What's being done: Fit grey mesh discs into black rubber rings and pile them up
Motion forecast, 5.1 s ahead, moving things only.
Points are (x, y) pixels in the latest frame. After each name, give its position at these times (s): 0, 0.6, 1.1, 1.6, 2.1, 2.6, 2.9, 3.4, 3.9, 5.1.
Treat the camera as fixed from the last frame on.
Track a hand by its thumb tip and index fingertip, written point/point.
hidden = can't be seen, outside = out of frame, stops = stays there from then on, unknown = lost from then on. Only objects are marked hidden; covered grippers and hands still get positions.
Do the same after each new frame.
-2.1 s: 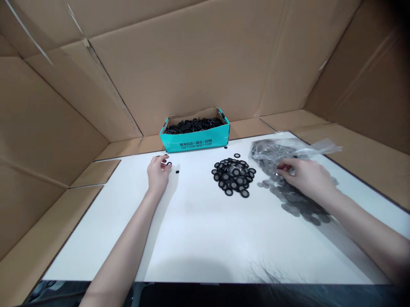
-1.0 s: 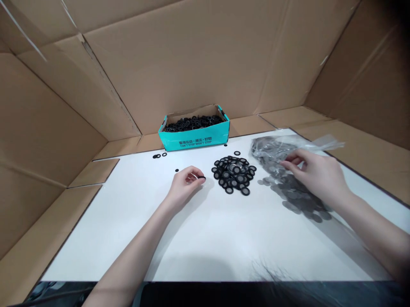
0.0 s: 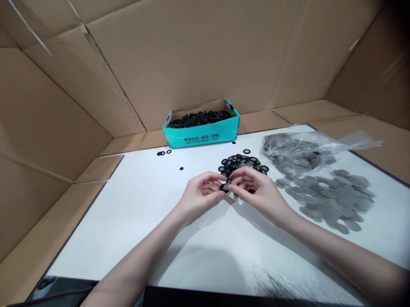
left hand: (228, 195)/(226, 181) (228, 192)/(227, 180) (224, 192)/(224, 182) (222, 194)/(227, 188) (225, 191)/(224, 186) (223, 196)/(229, 194) (222, 195)/(227, 189) (224, 196)/(229, 195) (222, 198)/(226, 192) (225, 196)/(226, 192)
right hand: (226, 185)/(229, 182) (228, 191)/(232, 198) (228, 193)/(232, 196) (230, 192)/(233, 197) (230, 190)/(229, 192) (231, 192)/(235, 198) (230, 191)/(230, 194) (230, 193)/(235, 200) (229, 192)/(227, 195) (229, 192)/(231, 198)

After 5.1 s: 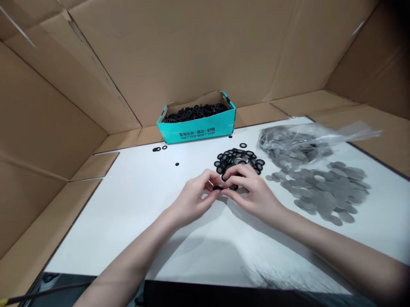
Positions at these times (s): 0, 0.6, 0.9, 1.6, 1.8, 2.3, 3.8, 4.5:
black rubber ring: (218, 188) (218, 189) (219, 187) (219, 187) (220, 186) (223, 190) (238, 162) (238, 162)
grey mesh disc: (218, 187) (218, 188) (219, 186) (219, 187) (221, 186) (223, 190) (238, 162) (238, 162)
left hand: (219, 191)/(220, 187) (216, 193)/(220, 190) (218, 190)/(220, 188) (219, 192)/(227, 184) (220, 194)/(227, 180) (228, 195)/(229, 183) (172, 159)/(170, 149) (166, 151)/(168, 147)
right hand: (223, 187)/(225, 192) (223, 187)/(225, 192) (224, 186)/(226, 192) (225, 184)/(226, 189) (224, 183)/(225, 189) (219, 188)/(223, 195) (241, 160)/(236, 158) (295, 145)/(302, 162)

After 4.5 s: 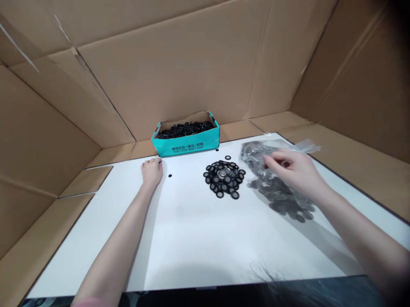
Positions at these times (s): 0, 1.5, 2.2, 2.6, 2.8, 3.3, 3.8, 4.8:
black rubber ring: hidden (201, 184) (208, 193) (209, 197) (207, 195) (208, 196) (208, 197) (207, 194)
grey mesh disc: hidden (207, 182) (211, 193) (211, 196) (209, 194) (209, 196) (210, 197) (209, 194)
left hand: (160, 164)/(162, 160) (203, 187)/(202, 183) (211, 197)/(211, 192) (211, 197)/(211, 194) (209, 193)/(210, 187) (208, 196)/(212, 193) (208, 199)/(212, 197) (208, 196)/(211, 190)
right hand: (263, 158)/(270, 172) (209, 184)/(210, 188) (213, 190)/(212, 194) (212, 195)/(215, 203) (212, 195)/(212, 200) (213, 197)/(214, 202) (213, 199)/(215, 203) (213, 195)/(212, 198)

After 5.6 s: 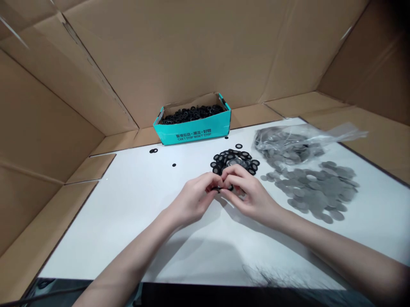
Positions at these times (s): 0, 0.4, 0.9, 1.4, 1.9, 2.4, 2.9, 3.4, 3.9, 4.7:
left hand: (216, 192)/(221, 190) (214, 192)/(219, 186) (217, 189)/(220, 187) (214, 193)/(218, 191) (217, 192)/(217, 191) (213, 193)/(217, 195) (214, 191)/(216, 191) (212, 194)/(218, 195) (214, 191)/(217, 188) (224, 196)/(220, 179)
right hand: (224, 189)/(228, 194) (222, 187)/(220, 189) (223, 188)/(223, 192) (223, 189)/(225, 195) (223, 188)/(226, 195) (223, 188)/(227, 195) (223, 187)/(222, 192) (225, 189)/(226, 196) (223, 187)/(223, 190) (222, 182)/(223, 191)

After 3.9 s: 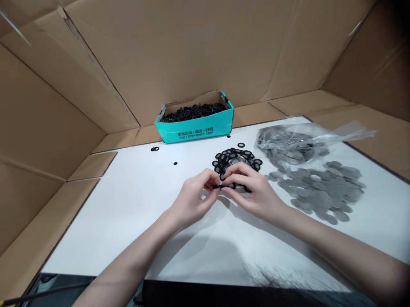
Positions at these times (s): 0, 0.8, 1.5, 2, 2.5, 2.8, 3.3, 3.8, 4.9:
black rubber ring: (218, 186) (222, 187) (224, 189) (225, 184) (234, 163) stops
grey mesh disc: (218, 186) (222, 187) (225, 189) (226, 184) (234, 163) stops
black rubber ring: (156, 148) (156, 148) (156, 148) (156, 148) (156, 148) (159, 153) (163, 160) (167, 167) (178, 168)
left hand: (216, 190)/(219, 187) (227, 195)/(223, 178) (227, 196)/(229, 183) (218, 189)/(226, 179) (169, 159)/(172, 150) (162, 157)/(163, 150) (166, 161)/(172, 157) (165, 170)/(172, 163) (178, 170)/(182, 160)
right hand: (225, 186)/(225, 189) (224, 181)/(225, 190) (220, 188)/(221, 193) (224, 182)/(227, 185) (246, 158)/(247, 156) (245, 159)/(242, 156) (246, 157)/(243, 156) (287, 160)/(292, 168) (286, 160)/(287, 160)

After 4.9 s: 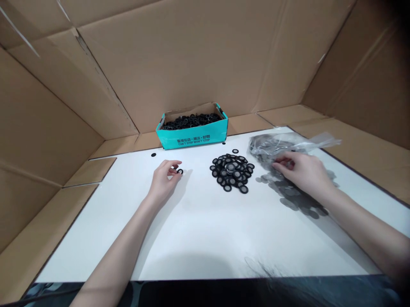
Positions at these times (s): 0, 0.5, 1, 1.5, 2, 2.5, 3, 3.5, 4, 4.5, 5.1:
black rubber ring: (180, 171) (187, 176) (207, 181) (209, 185) stops
grey mesh disc: hidden (240, 171) (216, 184) (213, 188) stops
left hand: (179, 174)/(182, 164) (193, 175)/(192, 168) (210, 186)/(210, 180) (214, 192)/(213, 183) (212, 189)/(212, 180) (210, 192)/(214, 188) (210, 190)/(215, 186) (212, 190)/(216, 186) (211, 192)/(216, 189) (211, 192)/(215, 190) (210, 192)/(213, 188)
right hand: (275, 165)/(276, 164) (237, 168)/(244, 173) (213, 182)/(218, 187) (215, 186)/(217, 195) (216, 189)/(216, 192) (218, 190)/(221, 195) (217, 188)/(219, 193) (219, 186)/(220, 191) (218, 188)/(220, 193) (218, 188)/(221, 193) (217, 186)/(215, 188)

